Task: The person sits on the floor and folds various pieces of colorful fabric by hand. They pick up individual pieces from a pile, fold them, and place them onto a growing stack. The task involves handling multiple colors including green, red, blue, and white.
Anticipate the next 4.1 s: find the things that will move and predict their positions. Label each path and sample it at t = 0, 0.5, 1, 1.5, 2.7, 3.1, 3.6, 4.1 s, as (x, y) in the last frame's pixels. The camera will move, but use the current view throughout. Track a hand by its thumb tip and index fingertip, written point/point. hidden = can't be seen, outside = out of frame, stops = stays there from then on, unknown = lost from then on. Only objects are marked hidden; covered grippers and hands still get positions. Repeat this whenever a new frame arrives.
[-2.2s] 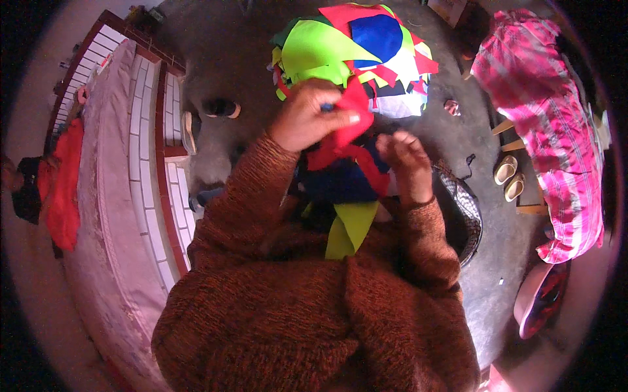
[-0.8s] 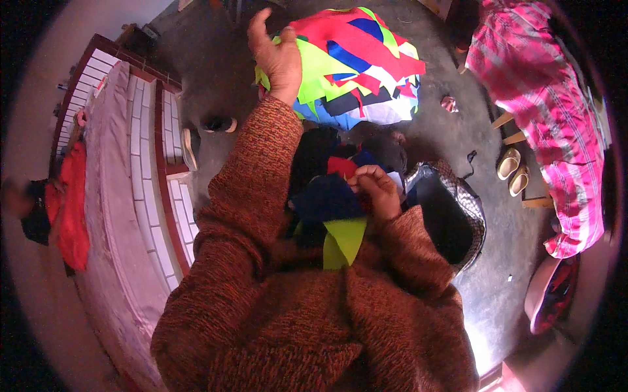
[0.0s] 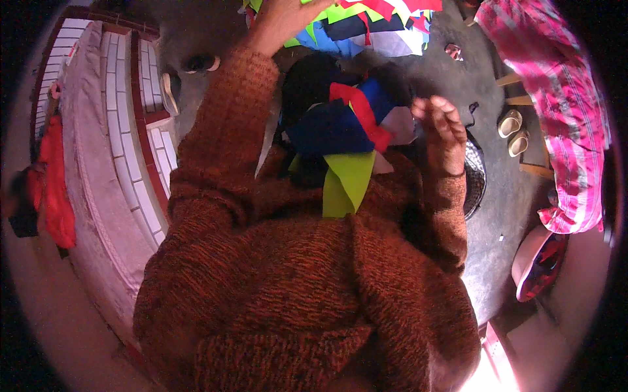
rounded blue fabric piece: (329, 129) (346, 116) (376, 90) (390, 107) (464, 83) outside outside outside
left hand: (340, 5)/outside (349, 110)/(355, 99) (353, 79)/(364, 65) (367, 104)/(372, 94) (354, 103)/(359, 97) (354, 104)/(359, 101) (352, 99)/(356, 99) (337, 92)/(341, 88)
right hand: (439, 110)/(430, 99) (401, 128)/(396, 113) (406, 131)/(378, 86) (416, 109)/(416, 86) (501, 92)/(478, 66) unknown

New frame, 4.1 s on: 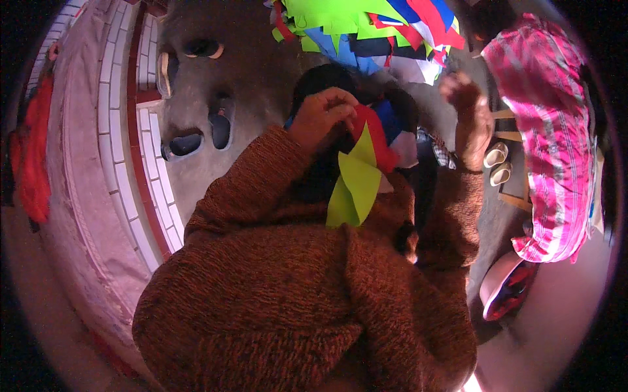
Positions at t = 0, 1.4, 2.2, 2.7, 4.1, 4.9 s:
tapered red fabric piece: (373, 132) (372, 131) (369, 105) (395, 48) outside hidden
left hand: (351, 108)/(355, 104) (350, 111)/(347, 99) (328, 65)/(357, 59) (354, 12)/(381, 11) outside (340, 109)/(340, 95)
right hand: (485, 96)/(461, 74) (413, 134)/(406, 126) (382, 150)/(401, 110) (375, 145)/(387, 115) (377, 145)/(379, 122) (382, 143)/(384, 125)

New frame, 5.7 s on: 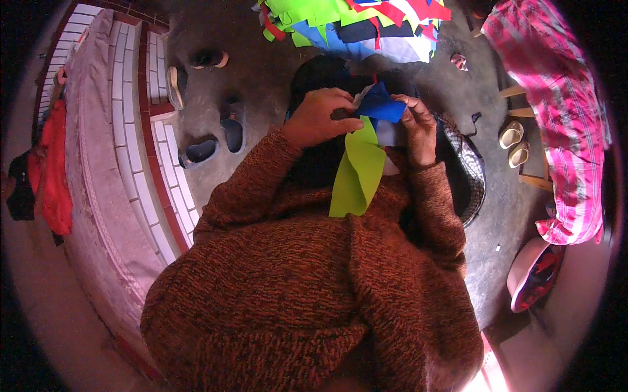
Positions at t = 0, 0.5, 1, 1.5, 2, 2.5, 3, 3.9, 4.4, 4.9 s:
angular blue fabric piece: (380, 105) (363, 102) (324, 61) (325, 84) (325, 85) (325, 70) outside outside hidden hidden
left hand: (358, 126)/(350, 112) (349, 95)/(348, 101) (293, 49)/(313, 38) (316, 76)/(323, 59) (308, 73)/(308, 66) (305, 48)/(313, 33) outside outside (324, 28)/(327, 12) (335, 133)/(326, 121)

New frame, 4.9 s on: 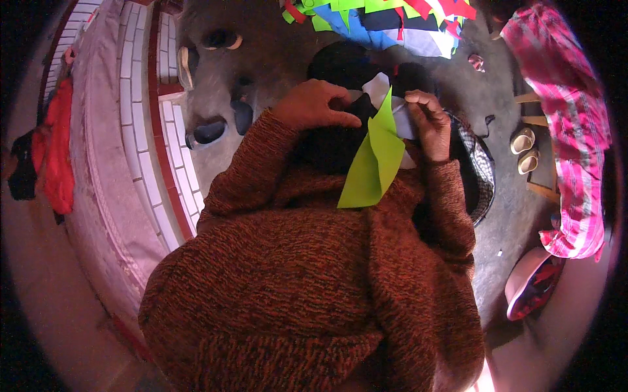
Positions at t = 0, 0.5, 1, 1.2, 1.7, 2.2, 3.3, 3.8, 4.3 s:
neon green fabric piece: (374, 159) (374, 158) (380, 111) (388, 66) outside outside hidden outside outside
left hand: (353, 121)/(343, 108) (382, 110)/(371, 100) (376, 55)/(376, 58) (367, 19)/(375, 20) outside outside (343, 75)/(345, 60) (369, 111)/(365, 93) (389, 113)/(379, 98)
right hand: (411, 106)/(410, 100) (409, 107)/(408, 101) (408, 108)/(408, 101) (408, 108)/(408, 100) (406, 110)/(407, 103) (406, 110)/(407, 102) (408, 107)/(408, 100) (409, 109)/(408, 102) (396, 99)/(398, 90)

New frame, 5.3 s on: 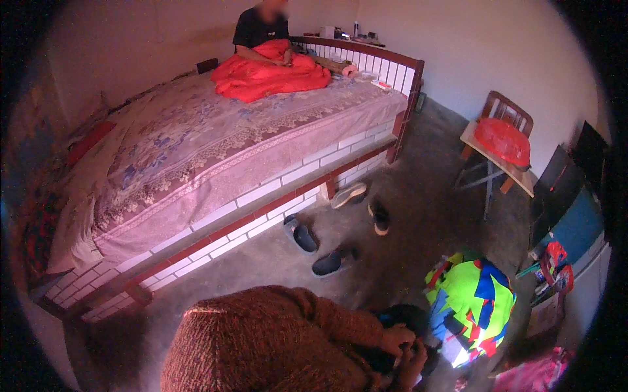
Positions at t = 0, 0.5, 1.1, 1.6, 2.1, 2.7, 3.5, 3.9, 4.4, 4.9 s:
pale lavender fabric piece: hidden hidden hidden (399, 354) (410, 347) (447, 321) (535, 274) (505, 273) (514, 285) (511, 289)
left hand: (398, 357)/(406, 347) (403, 356)/(406, 344) (388, 371)/(389, 366) (398, 351)/(403, 339) (404, 338)/(401, 334) (435, 298)/(439, 300) (524, 251)/(529, 244) (491, 243)/(487, 244) (496, 287)/(502, 277) (492, 287)/(500, 277)
right hand: (407, 343)/(413, 341) (416, 353)/(413, 345) (394, 359)/(406, 350) (408, 355)/(410, 356) (405, 357)/(415, 352) (392, 358)/(415, 347) (387, 360)/(406, 346) (389, 359)/(406, 345) stops

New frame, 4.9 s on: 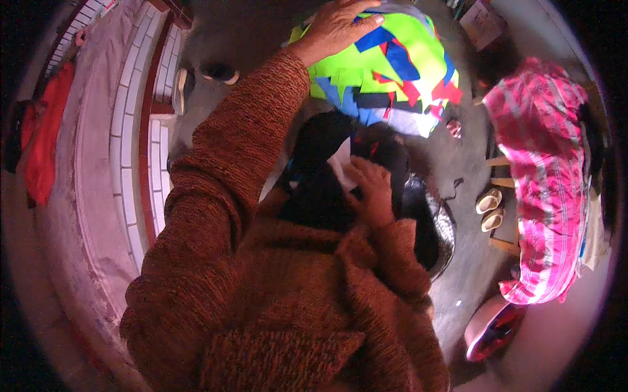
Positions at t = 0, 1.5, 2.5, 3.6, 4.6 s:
large navy fabric piece: (319, 202) (322, 181) (259, 159) (462, 40) (372, 46)
small white fabric piece: (342, 164) (413, 151) (418, 151) (380, 159) (380, 159)
left hand: (377, 26)/(377, 7) (306, 154)/(309, 152) (185, 120)/(223, 85) unknown
right hand: (349, 191)/(349, 168) (412, 170)/(406, 155) (406, 167)/(406, 150) (382, 172)/(380, 171) (382, 171)/(378, 171)

